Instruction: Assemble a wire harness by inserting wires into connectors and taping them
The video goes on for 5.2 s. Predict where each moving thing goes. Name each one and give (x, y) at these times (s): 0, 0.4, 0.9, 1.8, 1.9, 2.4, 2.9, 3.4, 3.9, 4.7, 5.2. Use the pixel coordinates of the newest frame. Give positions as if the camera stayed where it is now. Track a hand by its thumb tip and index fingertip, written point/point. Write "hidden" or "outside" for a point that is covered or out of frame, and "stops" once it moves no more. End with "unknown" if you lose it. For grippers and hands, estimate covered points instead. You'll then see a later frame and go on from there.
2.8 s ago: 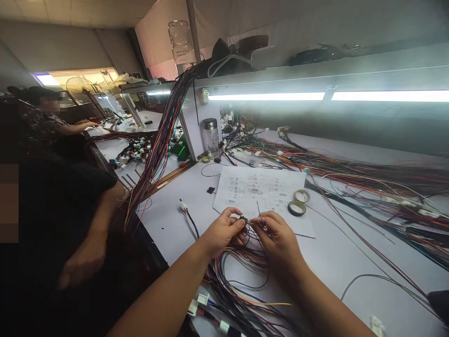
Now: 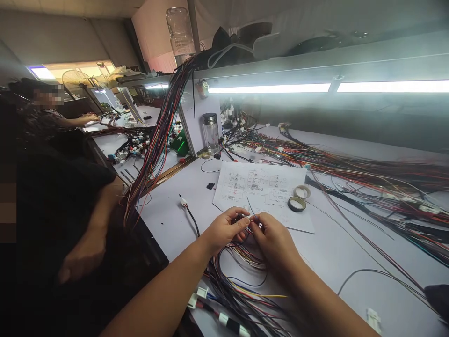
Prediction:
left hand: (249, 221)/(249, 217) (243, 211)/(246, 216) (240, 214)/(246, 211) (241, 215)/(246, 212) (241, 215)/(246, 212) (243, 217)/(247, 213) (240, 211)/(246, 212) (246, 216)/(249, 214) (244, 215)/(247, 214) (242, 212)/(244, 213) (240, 213)/(243, 207)

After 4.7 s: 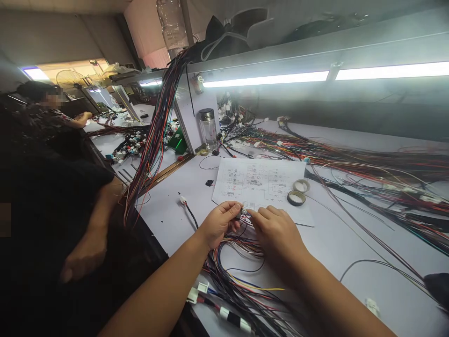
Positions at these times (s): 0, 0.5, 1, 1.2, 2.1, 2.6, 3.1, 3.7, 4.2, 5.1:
wire bundle with black connector: (234, 245) (233, 246) (233, 246) (233, 247) (232, 247) (236, 240) (238, 233) hidden hidden hidden
left hand: (241, 207)/(243, 209) (239, 208)/(242, 202) (239, 208)/(243, 206) (239, 209)/(244, 207) (241, 210)/(242, 208) (223, 197)/(233, 199) (205, 193)/(225, 197) unknown
right hand: (255, 218)/(249, 218) (252, 218)/(252, 220) (251, 218)/(253, 221) (249, 220)/(250, 222) (249, 219)/(248, 222) (282, 201)/(267, 195) (335, 200)/(309, 189) (282, 194)/(274, 193) unknown

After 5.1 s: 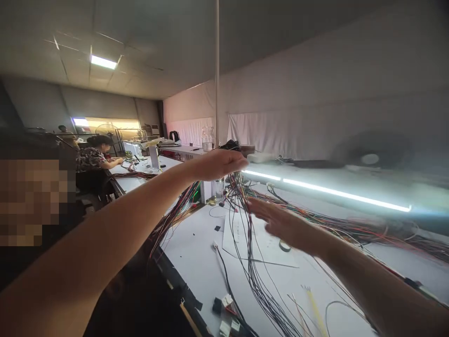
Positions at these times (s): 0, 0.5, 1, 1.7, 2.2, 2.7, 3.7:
wire bundle with black connector: (246, 225) (240, 226) (243, 215) (258, 221) (259, 230) (250, 232) (258, 231)
left hand: (249, 168)/(241, 175) (237, 172)/(236, 182) (237, 186)/(245, 191) (257, 200)/(264, 199) (266, 211)/(269, 216) (249, 213)/(250, 211) (263, 221)/(270, 219)
right hand: (269, 231)/(250, 210) (235, 194)/(235, 209) (240, 197)/(239, 209) (258, 187)/(249, 184) (262, 198)/(254, 190) unknown

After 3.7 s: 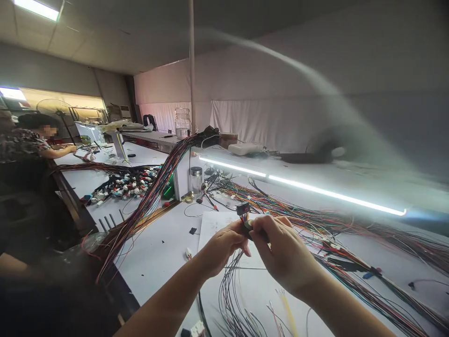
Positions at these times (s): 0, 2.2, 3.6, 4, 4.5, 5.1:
wire bundle with black connector: (237, 253) (203, 257) (216, 260) (224, 246) (225, 252) (230, 259)
large black tape roll: (258, 234) (180, 242) (207, 246) (237, 248) (235, 235) (225, 277)
left hand: (245, 238)/(254, 233) (195, 209)/(197, 211) (203, 221)/(211, 223) (206, 209)/(214, 210) (215, 221)/(224, 223) (229, 227)/(232, 235)

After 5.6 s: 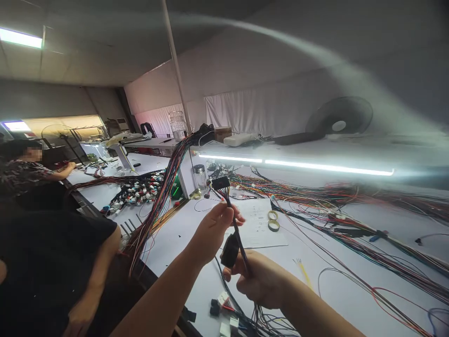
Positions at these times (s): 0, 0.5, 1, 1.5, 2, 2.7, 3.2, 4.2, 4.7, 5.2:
wire bundle with black connector: (241, 248) (247, 236) (238, 240) (238, 239) (241, 250) (238, 242) (238, 242) (237, 243) (238, 247) (243, 242)
large black tape roll: (230, 251) (263, 232) (248, 235) (244, 268) (238, 260) (251, 227) (258, 230) (235, 246) (232, 252) (240, 263)
left hand: (231, 209)/(236, 215) (223, 201)/(228, 207) (230, 222)/(239, 225) (233, 225)/(238, 230) (230, 225)/(237, 227) (225, 222)/(232, 226) (227, 217)/(231, 223) (228, 224)/(229, 230) (239, 246)/(245, 236) (220, 230)/(226, 225)
right hand: (232, 255)/(232, 258) (250, 235)/(246, 235) (243, 238)/(243, 246) (247, 258)/(240, 248) (254, 266)/(252, 243) (257, 231)/(264, 223) (259, 241)/(272, 229) (240, 245)/(239, 259) (245, 256)/(249, 270) (245, 259)/(242, 275)

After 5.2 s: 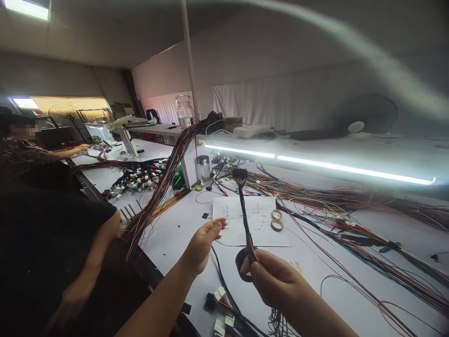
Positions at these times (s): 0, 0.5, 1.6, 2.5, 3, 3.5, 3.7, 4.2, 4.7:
wire bundle with black connector: (249, 242) (245, 243) (240, 252) (231, 247) (230, 246) (229, 246) (232, 246) (232, 232) (238, 231)
large black tape roll: (245, 265) (236, 264) (230, 272) (221, 264) (219, 268) (222, 257) (223, 252) (263, 242) (238, 267)
left hand: (223, 225)/(229, 220) (242, 241)/(252, 236) (221, 245)/(222, 252) (229, 233)/(234, 240) (224, 228)/(231, 229) (224, 238)/(231, 245) (225, 227)/(232, 238) (222, 217)/(230, 221) (232, 213)/(236, 219)
right hand: (251, 262)/(246, 277) (250, 250)/(247, 262) (246, 260)/(246, 277) (237, 265)/(228, 262) (253, 312)/(247, 260) unknown

